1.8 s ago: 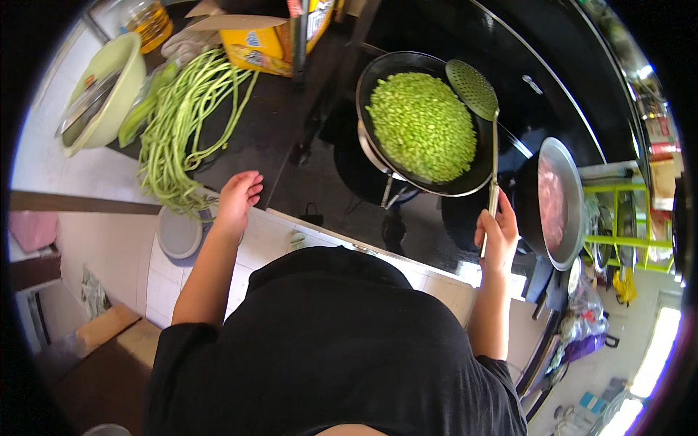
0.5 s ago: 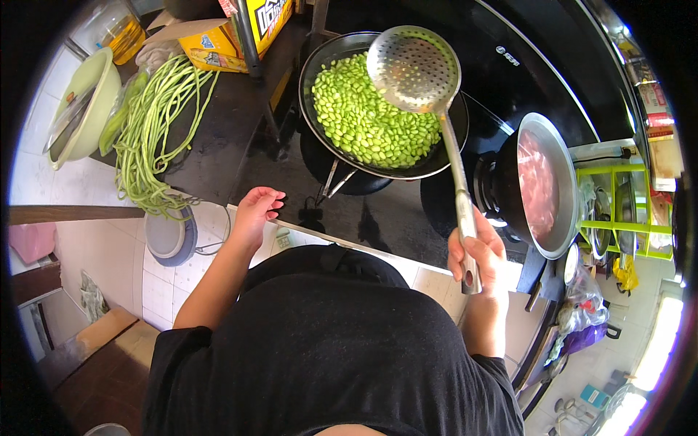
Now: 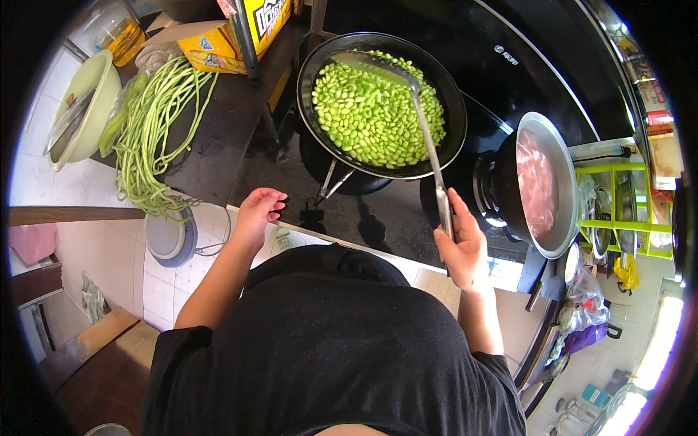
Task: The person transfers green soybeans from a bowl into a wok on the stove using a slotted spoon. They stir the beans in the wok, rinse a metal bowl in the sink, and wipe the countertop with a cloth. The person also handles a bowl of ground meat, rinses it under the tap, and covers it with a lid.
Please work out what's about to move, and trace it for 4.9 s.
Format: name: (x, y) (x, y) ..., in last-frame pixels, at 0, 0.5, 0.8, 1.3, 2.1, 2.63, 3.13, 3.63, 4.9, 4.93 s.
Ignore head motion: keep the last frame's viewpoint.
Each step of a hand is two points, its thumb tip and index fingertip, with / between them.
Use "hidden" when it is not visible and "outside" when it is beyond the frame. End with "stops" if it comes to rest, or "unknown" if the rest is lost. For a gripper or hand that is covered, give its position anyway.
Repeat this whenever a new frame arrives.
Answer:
metal slotted spoon: (419, 109) (413, 116) (404, 139) (404, 139) hidden hidden hidden hidden hidden hidden
left hand: (275, 195)/(276, 194) (277, 193)/(281, 194) (300, 213)/(305, 216) (369, 280)/(372, 280) (482, 372)/(477, 370) (519, 390)/(515, 389) (519, 397)/(517, 395) stops
right hand: (439, 235)/(451, 194) (433, 217)/(450, 188) (453, 255)/(466, 236) (467, 353)/(479, 345) (454, 422)/(457, 420) (486, 427)/(486, 426) (504, 434)/(505, 432) (498, 421)/(498, 422) (487, 416)/(486, 417) (487, 416)/(486, 418)

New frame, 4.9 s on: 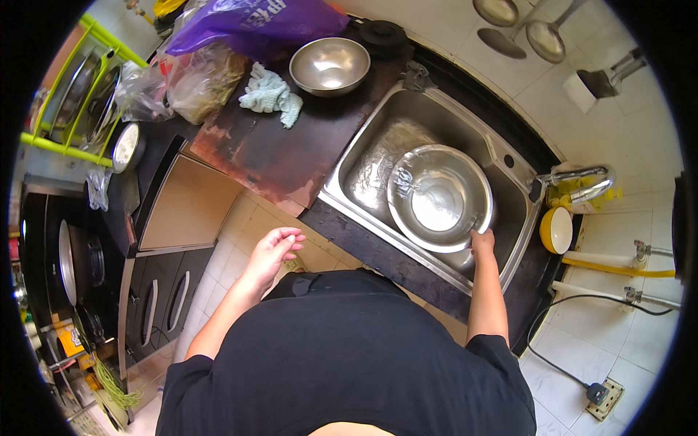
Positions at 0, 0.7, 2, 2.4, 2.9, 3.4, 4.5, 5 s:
wide stainless steel bowl: (440, 198) (443, 196) (384, 155) stops
light blue cloth: (270, 94) (270, 94) (218, 100) (188, 81) stops
yellow bowl of ground meat: hidden (172, 52) (172, 52) (172, 52) (198, 46) (199, 46) (118, 99) (124, 102)
left hand: (293, 236)/(300, 232) (243, 244)/(252, 239) (139, 161)/(141, 154) (132, 84)/(134, 79) (180, 52)/(181, 57) (179, 58)/(178, 60) (113, 116)/(108, 116) (118, 119)/(113, 120)
right hand: (473, 230)/(478, 231) (476, 211)/(483, 210) (267, 105)/(267, 88) (249, 110)/(247, 100) (214, 130)/(214, 121) (217, 139)/(219, 131) (134, 105)/(126, 87) (142, 107)/(134, 93)

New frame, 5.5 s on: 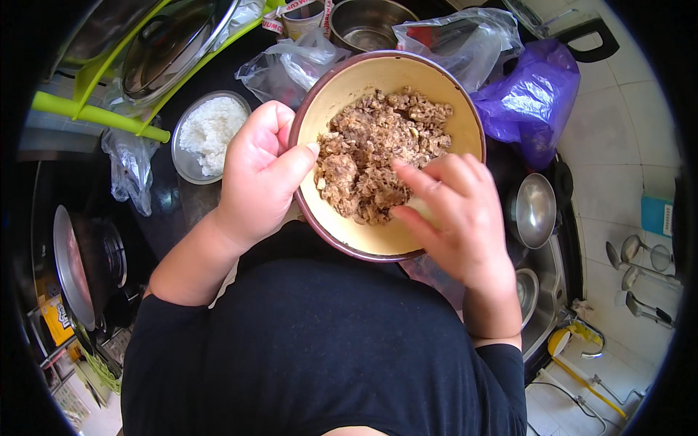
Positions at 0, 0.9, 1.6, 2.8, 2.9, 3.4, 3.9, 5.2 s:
yellow bowl of ground meat: (387, 156) (388, 176) (383, 190) (451, 239) (474, 277) (502, 351) (506, 335) (508, 327)
left hand: (316, 148)/(297, 146) (322, 166)/(303, 165) (328, 180)/(316, 176) (331, 238)/(332, 182) (331, 282)/(356, 193) (480, 327)/(479, 316) (490, 321)/(489, 315) (488, 317)/(485, 312)
right hand: (413, 209)/(405, 168) (437, 179)/(426, 153) (430, 195)/(426, 177) (467, 303)/(465, 300) (476, 303)/(473, 299) (554, 308)/(556, 306) (547, 306)/(547, 303) (522, 317)/(524, 311)

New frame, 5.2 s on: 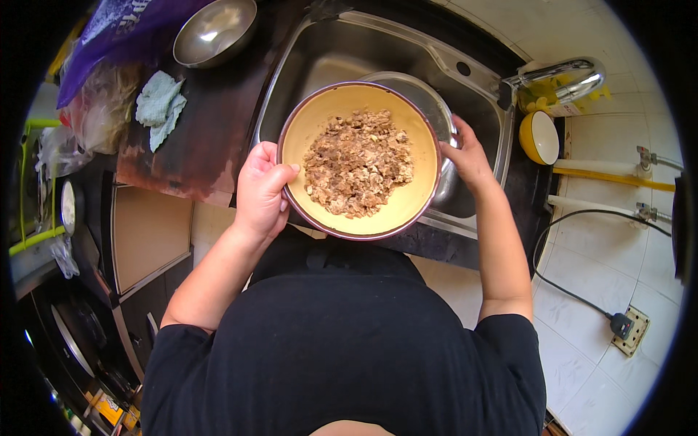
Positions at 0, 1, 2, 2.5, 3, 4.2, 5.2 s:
wide stainless steel bowl: (423, 118) (418, 63) stops
yellow bowl of ground meat: (359, 160) (369, 164) (488, 414) (503, 399) (496, 412) outside outside
left hand: (295, 164)/(280, 160) (327, 127)/(325, 119) (490, 402)/(489, 397) (509, 392)/(511, 381) (507, 407)/(497, 398) outside/(384, 431) outside
right hand: (443, 138)/(447, 129) (416, 215)/(448, 198) (464, 434)/(472, 424) (482, 417)/(485, 407) (477, 431)/(482, 414) outside/(335, 435) outside

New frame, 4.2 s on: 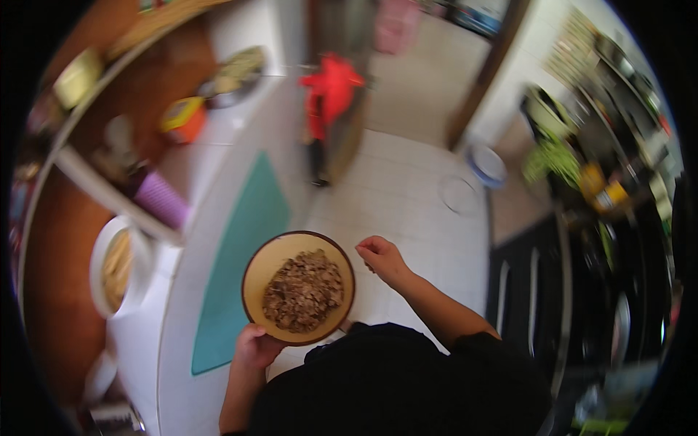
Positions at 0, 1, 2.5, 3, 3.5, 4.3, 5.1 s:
yellow bowl of ground meat: (299, 288) (509, 303) (175, 346) outside outside outside hidden
left hand: (265, 330)/(284, 303) (482, 313)/(487, 310) (191, 396)/(183, 363) outside outside outside unknown
right hand: (360, 251)/(361, 252) (558, 313)/(559, 312) (147, 371)/(90, 338) unknown

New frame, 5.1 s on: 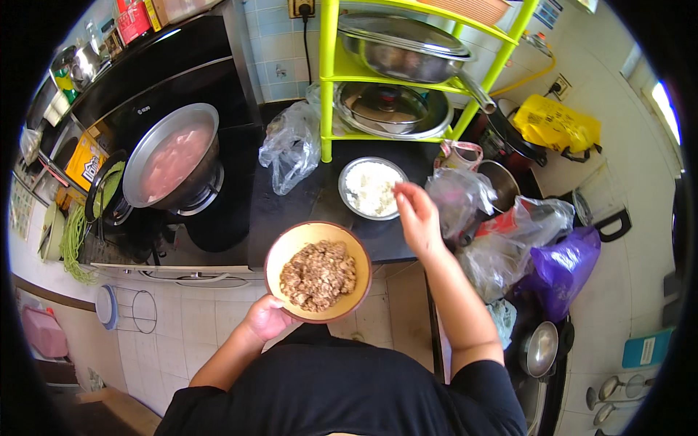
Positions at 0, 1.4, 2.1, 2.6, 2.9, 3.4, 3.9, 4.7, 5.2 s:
yellow bowl of ground meat: (317, 271) (270, 204) (328, 163) (298, 168) (283, 178) (279, 174) (269, 172) (278, 170) (285, 169)
glass lid with red knob: (387, 106) (392, 110) (387, 131) (384, 128) (386, 140) (374, 170) (283, 173) stops
left hand: (279, 302)/(302, 285) (263, 263)/(278, 248) (310, 204)/(327, 198) (285, 214)/(303, 206) (276, 215)/(285, 207) (281, 210)/(283, 204) (251, 202)/(263, 201) (273, 206)/(272, 202) (272, 205)/(273, 201)
right hand: (400, 196)/(399, 186) (384, 99)/(392, 82) (400, 114)/(376, 113) (396, 112)/(373, 124) (394, 124)/(376, 141) (381, 154)/(373, 165) (287, 169)/(294, 156) (361, 163)/(354, 133) (372, 134)/(370, 117)

